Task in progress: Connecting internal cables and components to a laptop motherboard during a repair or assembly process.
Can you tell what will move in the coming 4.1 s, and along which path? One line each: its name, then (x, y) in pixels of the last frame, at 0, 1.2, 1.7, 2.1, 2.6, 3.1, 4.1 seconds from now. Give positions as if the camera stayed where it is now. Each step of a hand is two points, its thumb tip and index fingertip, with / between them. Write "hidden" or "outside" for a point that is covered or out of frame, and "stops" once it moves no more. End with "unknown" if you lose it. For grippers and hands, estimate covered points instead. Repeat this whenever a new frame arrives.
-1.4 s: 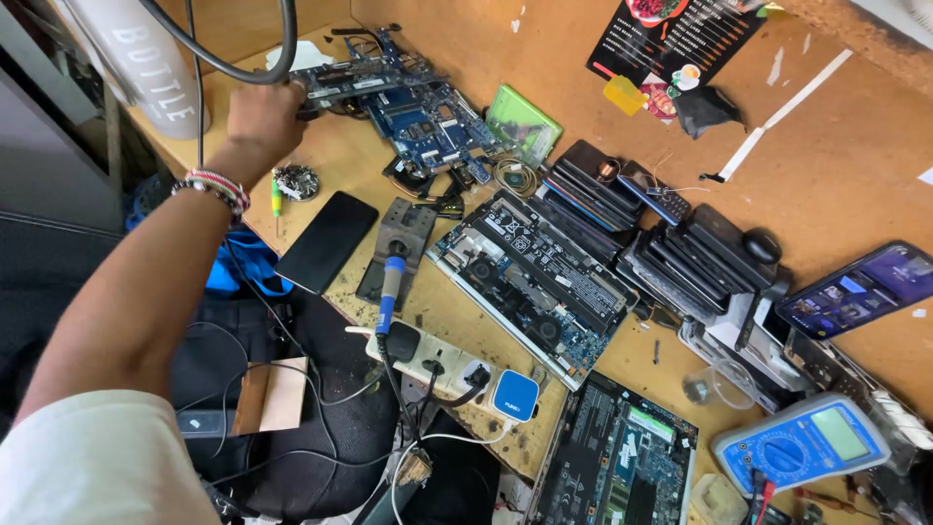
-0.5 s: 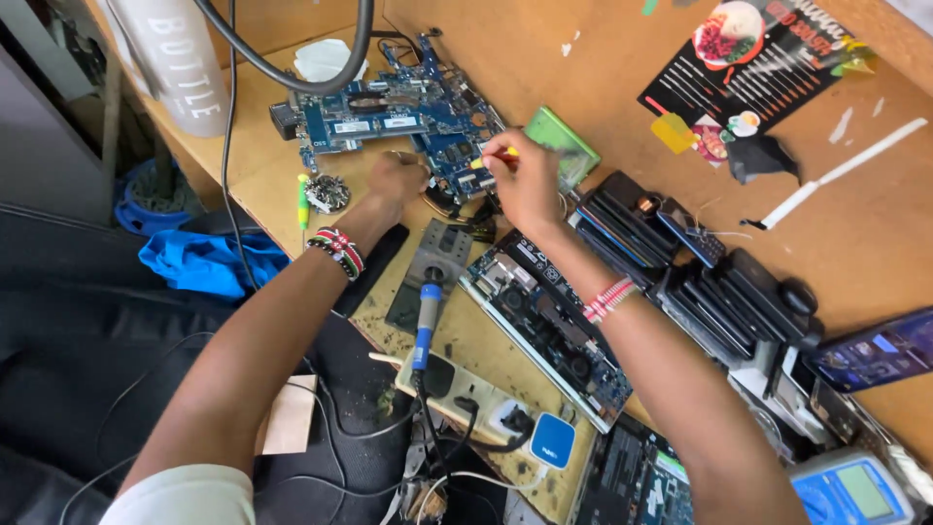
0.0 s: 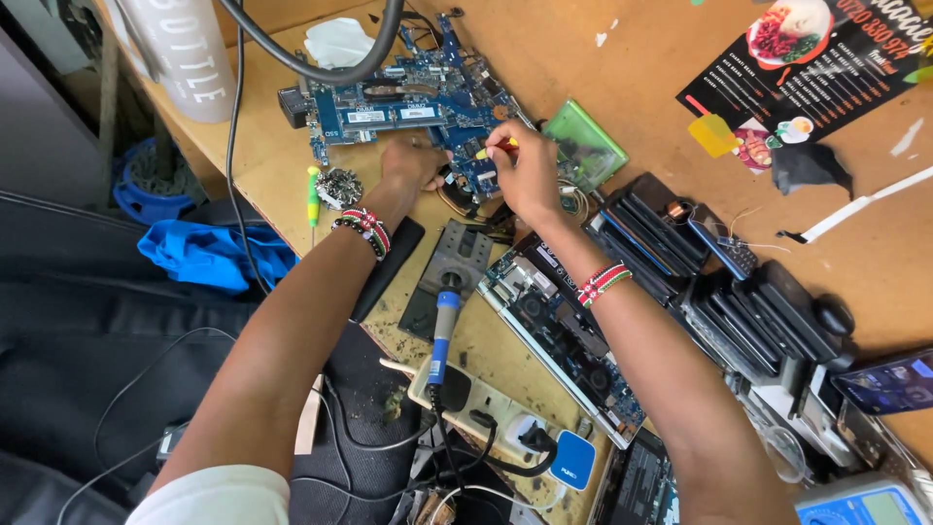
red and yellow screwdriver: (494, 149) (483, 151) (472, 147) (468, 147) (477, 137) stops
right hand: (488, 146)/(486, 142) (487, 150)/(475, 153) (470, 147)/(479, 168) (473, 157)/(458, 152) (476, 147)/(473, 155) (476, 142)/(485, 144) (483, 154)/(467, 143)

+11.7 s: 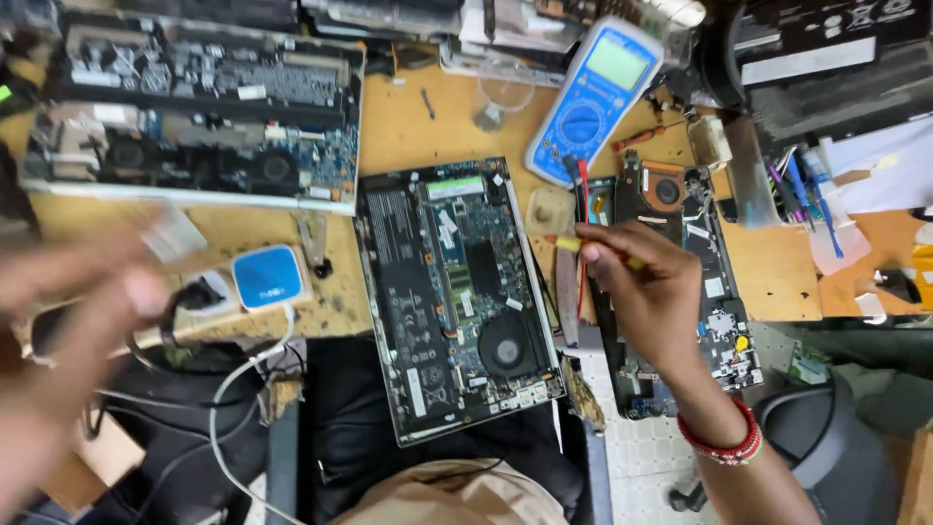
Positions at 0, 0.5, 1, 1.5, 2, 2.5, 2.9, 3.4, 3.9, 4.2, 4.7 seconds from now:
red and yellow screwdriver: (590, 249) (513, 338) (516, 339) (516, 320) (515, 218) (507, 216) (508, 217) (510, 218) (542, 194) (562, 183) (571, 183)
small wireless card with white label: (172, 233) (366, 410) (462, 319) (467, 307) (485, 222) (476, 222) (476, 223) (476, 223) (502, 200) (519, 186) (525, 185)
left hand: (155, 278)/(162, 218) (360, 430)/(353, 403) (463, 338)/(455, 343) (465, 321)/(468, 329) (442, 329)/(423, 271) (441, 342)/(420, 269) (441, 345)/(421, 271) stops
right hand: (584, 250)/(577, 229) (493, 362)/(487, 332) (466, 346)/(477, 317) (478, 323)/(475, 293) (495, 230)/(494, 213) (485, 230)/(485, 212) (485, 229)/(483, 213) (486, 231)/(486, 215) (509, 209)/(513, 188) (526, 195)/(529, 174) (533, 193)/(538, 173)

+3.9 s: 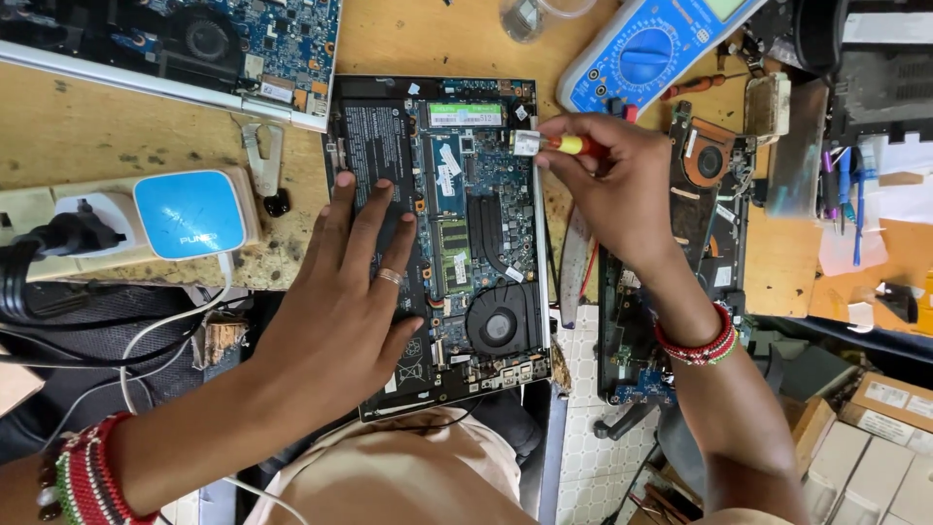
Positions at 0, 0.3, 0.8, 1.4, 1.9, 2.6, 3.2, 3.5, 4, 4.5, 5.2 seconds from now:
red and yellow screwdriver: (579, 144) (609, 134) (621, 137) (639, 136) (543, 172) (537, 176) (604, 251) (525, 360) (484, 381) (473, 382) (474, 381)
small wireless card with white label: (526, 143) (552, 127) (560, 127) (573, 125) (496, 161) (491, 167) (544, 225) (475, 329) (456, 341) stops
left hand: (424, 321)/(411, 223) (426, 320)/(410, 222) (426, 324)/(410, 221) (427, 325)/(411, 223) (425, 324)/(409, 224) (425, 324)/(409, 224) (422, 329)/(412, 227) (435, 381)/(427, 313) (435, 385)/(430, 344) (433, 389)/(439, 334) (421, 387)/(451, 337)
right hand: (533, 156)/(544, 129) (558, 141)/(569, 114) (567, 141)/(581, 115) (579, 137)/(597, 108) (507, 166)/(510, 147) (508, 175)/(504, 156) (560, 236)/(569, 217) (482, 351)/(493, 327) (452, 360)/(474, 350) (441, 353)/(461, 348) (447, 351)/(462, 339)

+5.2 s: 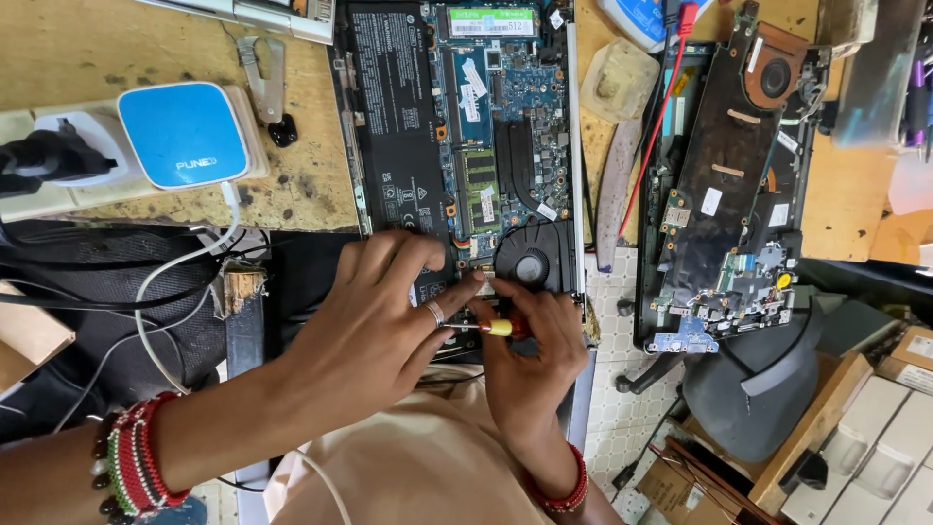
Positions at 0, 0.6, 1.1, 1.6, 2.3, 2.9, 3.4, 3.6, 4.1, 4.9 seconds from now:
red and yellow screwdriver: (506, 327) (509, 331) (507, 326) (509, 326) (517, 315) (632, 312) (592, 312) (598, 307) (575, 290) (599, 296)
left hand: (450, 333)/(481, 279) (450, 340)/(471, 280) (447, 337)/(466, 280) (453, 329)/(475, 273) (477, 292)/(463, 268) unknown
right hand: (476, 295)/(493, 282) (480, 296)/(499, 281) (473, 295)/(495, 280) (500, 298)/(499, 279) (505, 294)/(515, 285) (645, 325)/(654, 309) (609, 322)/(611, 302) (618, 312)/(611, 298) (594, 284)/(581, 282) (622, 290)/(609, 287)

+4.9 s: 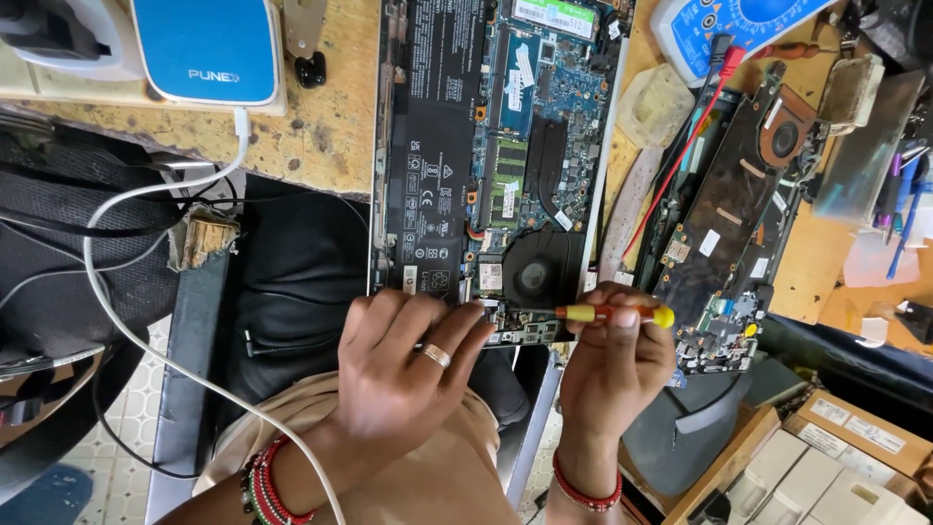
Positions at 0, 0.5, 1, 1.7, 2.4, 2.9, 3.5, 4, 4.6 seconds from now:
red and yellow screwdriver: (601, 314) (596, 336) (593, 339) (636, 348) (609, 319) (592, 310) (598, 313) (574, 332) (533, 351)
left hand: (493, 317)/(477, 310) (505, 317)/(496, 321) (506, 317)/(495, 325) (509, 342)/(507, 299) (508, 324)/(499, 299) (481, 311)/(476, 292) (485, 319)/(481, 296) (485, 309)/(478, 281) (479, 314)/(486, 284)
right hand: (626, 312)/(612, 306) (624, 337)/(614, 327) (619, 344)/(614, 334) (665, 362)/(660, 350) (631, 328)/(631, 319) (620, 315)/(612, 310) (628, 316)/(617, 310) (597, 315)/(583, 316) (547, 330)/(537, 337)

